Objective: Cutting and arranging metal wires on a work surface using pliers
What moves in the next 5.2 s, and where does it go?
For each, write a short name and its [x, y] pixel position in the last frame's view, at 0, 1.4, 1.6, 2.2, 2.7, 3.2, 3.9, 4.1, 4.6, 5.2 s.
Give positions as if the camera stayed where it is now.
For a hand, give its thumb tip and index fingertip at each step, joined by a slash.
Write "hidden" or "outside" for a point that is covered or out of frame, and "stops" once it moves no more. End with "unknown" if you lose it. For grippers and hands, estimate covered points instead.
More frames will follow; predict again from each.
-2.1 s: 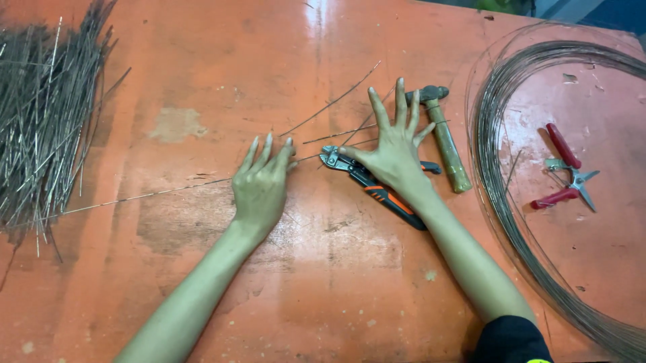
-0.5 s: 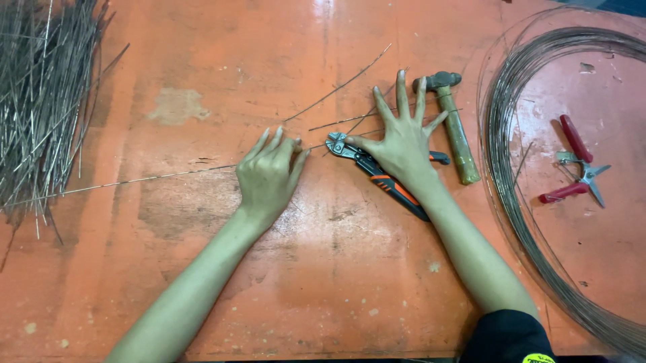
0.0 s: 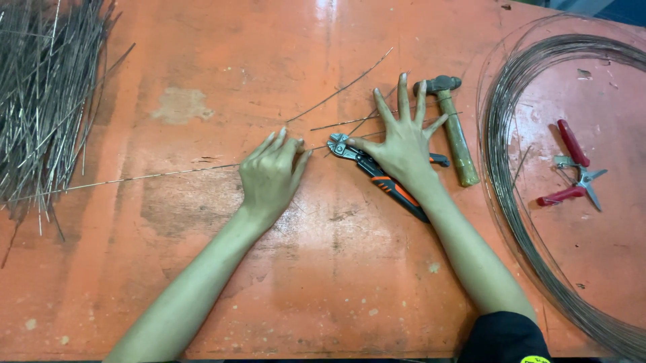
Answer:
orange and black wire cutters: [380, 171] [380, 171] [380, 171] [379, 165] [389, 158] [368, 149] [368, 174] [366, 171] [365, 169] [353, 162]
long thin metal wire: [232, 165] [232, 161] [229, 156] [222, 154] [219, 135] [240, 133] [243, 125] [243, 127] [240, 128] [231, 126]
left hand: [309, 150]/[300, 148] [309, 146]/[301, 138] [302, 146]/[294, 127] [298, 144]/[293, 118] [297, 123]/[288, 82] [320, 120]/[309, 117] [323, 116]/[311, 119] [322, 117]/[312, 120] [321, 112]/[309, 117] [309, 108]/[296, 112]
right hand: [343, 142]/[373, 91] [347, 142]/[371, 98] [351, 144]/[372, 92] [384, 199]/[398, 146] [406, 180]/[405, 174] [359, 180]/[356, 176] [360, 196]/[356, 198] [357, 193]/[354, 196] [356, 190]/[352, 194] [345, 184]/[341, 186]

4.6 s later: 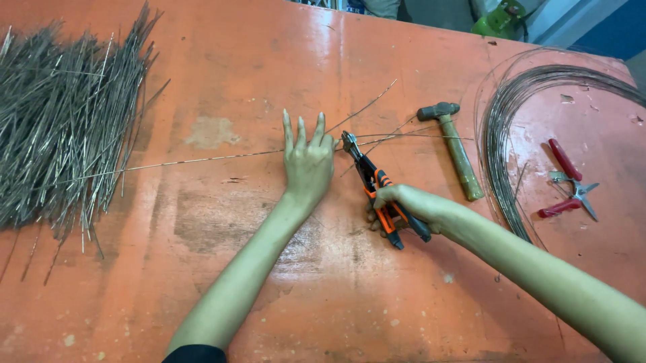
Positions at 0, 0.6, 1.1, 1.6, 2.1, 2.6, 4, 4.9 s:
orange and black wire cutters: [378, 188] [367, 181] [375, 188] [387, 187] [406, 181] [411, 177] stops
long thin metal wire: [266, 152] [258, 151] [258, 147] [202, 147] [241, 151] [255, 125] [258, 167] [261, 153]
left hand: [339, 137]/[328, 141] [328, 134]/[316, 137] [336, 132]/[323, 134] [318, 131]/[308, 133] [377, 160]/[378, 164] [403, 167]/[406, 159] [334, 162]/[327, 154] [328, 147]/[310, 144]
right hand: [372, 207]/[366, 211] [362, 201]/[356, 203] [362, 211]/[363, 210] [382, 211]/[385, 210] [399, 203]/[418, 154] [421, 183]/[418, 179] [343, 159]/[359, 158] [340, 145]/[361, 139]

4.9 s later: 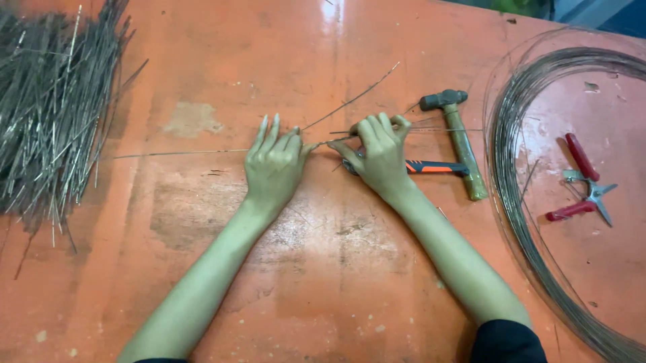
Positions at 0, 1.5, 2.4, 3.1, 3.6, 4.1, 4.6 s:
long thin metal wire: [242, 150] [242, 157] [235, 160] [221, 128] [239, 157] [238, 156] [236, 162]
left hand: [317, 143]/[298, 139] [319, 148]/[311, 145] [310, 145]/[303, 138] [316, 132]/[286, 124] [320, 146]/[310, 148] [312, 144]/[303, 138] [307, 151]/[303, 143]
right hand: [330, 142]/[353, 136] [328, 148]/[350, 146] [343, 138]/[375, 140] [341, 132]/[365, 135] [339, 139]/[350, 138] [342, 137]/[349, 136] [337, 143]/[346, 140]

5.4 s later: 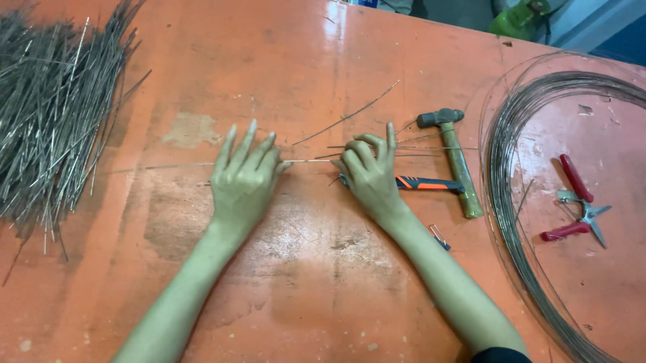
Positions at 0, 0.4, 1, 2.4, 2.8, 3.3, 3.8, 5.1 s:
long thin metal wire: [212, 164] [213, 187] [206, 192] [207, 189] [208, 189] [208, 186] [207, 188] [202, 182]
left hand: [294, 159]/[280, 149] [296, 161]/[279, 169] [285, 171]/[268, 175] [294, 174]/[283, 178] [294, 173]/[280, 178] [293, 173]/[281, 168] [294, 172]/[276, 175] [287, 169]/[270, 177]
right hand: [329, 158]/[345, 159] [358, 138]/[351, 113] [332, 154]/[366, 106] [323, 173]/[360, 105] [322, 172]/[361, 104] [320, 168]/[351, 128] [324, 170]/[350, 118] [319, 167]/[370, 104]

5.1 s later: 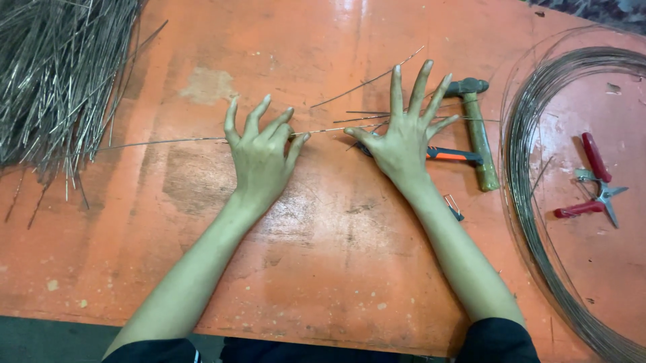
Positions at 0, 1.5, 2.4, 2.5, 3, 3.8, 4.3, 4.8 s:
orange and black wire cutters: [429, 157] [429, 157] [429, 157] [429, 157] [408, 167] [410, 168] [389, 159] [383, 174]
long thin metal wire: [222, 138] [221, 138] [220, 136] [219, 132] [218, 131] [216, 133] [212, 132] [208, 116]
left hand: [308, 130]/[289, 138] [311, 129]/[291, 137] [315, 126]/[288, 139] [315, 125]/[288, 135] [313, 128]/[286, 136] [311, 133]/[286, 137] [309, 135]/[284, 137] [310, 105]/[283, 116]
right hand: [339, 131]/[397, 66] [346, 131]/[395, 67] [345, 134]/[392, 68] [343, 138]/[385, 74] [408, 193]/[425, 140] [421, 183]/[422, 170] [397, 193]/[368, 162] [385, 201]/[375, 187]

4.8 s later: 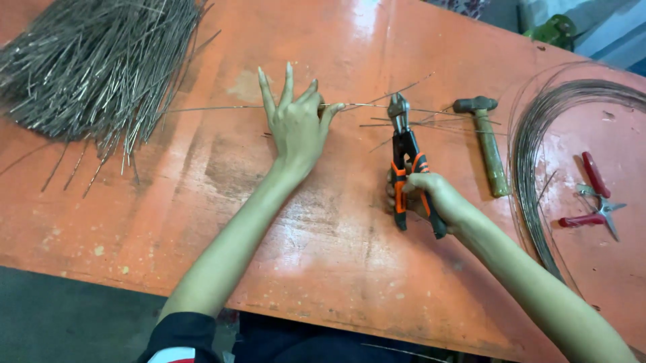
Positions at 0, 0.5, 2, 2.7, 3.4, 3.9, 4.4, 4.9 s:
orange and black wire cutters: [409, 163] [394, 158] [411, 151] [415, 154] [432, 153] stops
long thin metal wire: [258, 107] [280, 106] [239, 101] [247, 105] [247, 123] [256, 121] [249, 125] [245, 127]
left hand: [347, 102]/[321, 113] [363, 94]/[345, 99] [353, 102]/[330, 102] [395, 150]/[387, 147] [324, 120]/[346, 114] [354, 117]/[369, 97] [351, 135]/[352, 132] [354, 140]/[350, 137]
right hand: [407, 192]/[397, 180] [386, 180]/[384, 176] [410, 171]/[417, 169] [401, 167]/[401, 147] [463, 142]/[461, 141] [365, 133]/[381, 130] [365, 134]/[393, 136] [365, 133]/[392, 139]

